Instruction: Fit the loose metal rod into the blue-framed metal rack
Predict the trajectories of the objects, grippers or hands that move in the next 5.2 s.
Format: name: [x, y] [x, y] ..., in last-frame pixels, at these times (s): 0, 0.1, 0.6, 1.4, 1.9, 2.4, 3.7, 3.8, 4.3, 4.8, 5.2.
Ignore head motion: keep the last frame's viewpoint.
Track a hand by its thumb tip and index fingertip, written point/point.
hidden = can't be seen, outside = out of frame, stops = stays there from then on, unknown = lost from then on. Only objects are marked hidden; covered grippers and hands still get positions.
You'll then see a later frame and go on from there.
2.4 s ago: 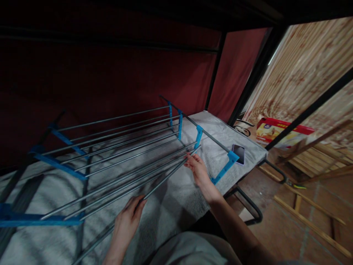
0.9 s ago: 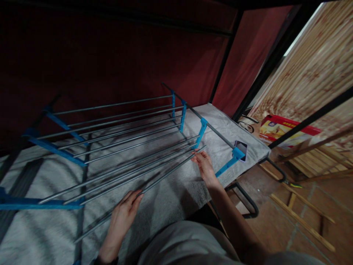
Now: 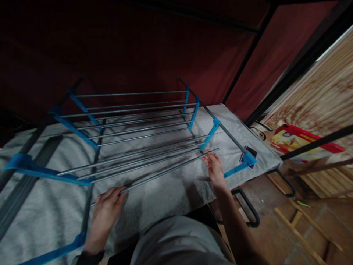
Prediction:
long gray metal rod: [162, 172] [160, 174] [168, 172] [166, 173] [165, 174] [160, 174] stops
left hand: [125, 193]/[127, 190] [118, 195]/[120, 193] [108, 196]/[104, 194] [106, 195]/[100, 194] [106, 193]/[98, 194] [119, 189]/[113, 190] [141, 185]/[135, 185] [144, 185]/[138, 185] stops
right hand: [207, 153]/[211, 156] [208, 154]/[212, 156] [210, 158]/[214, 158] [211, 160]/[213, 157] [209, 159]/[212, 157] [202, 161]/[205, 159] [181, 170]/[184, 169] [181, 170]/[184, 170] [191, 163]/[191, 166] [208, 158]/[205, 161] [199, 162]/[203, 163]

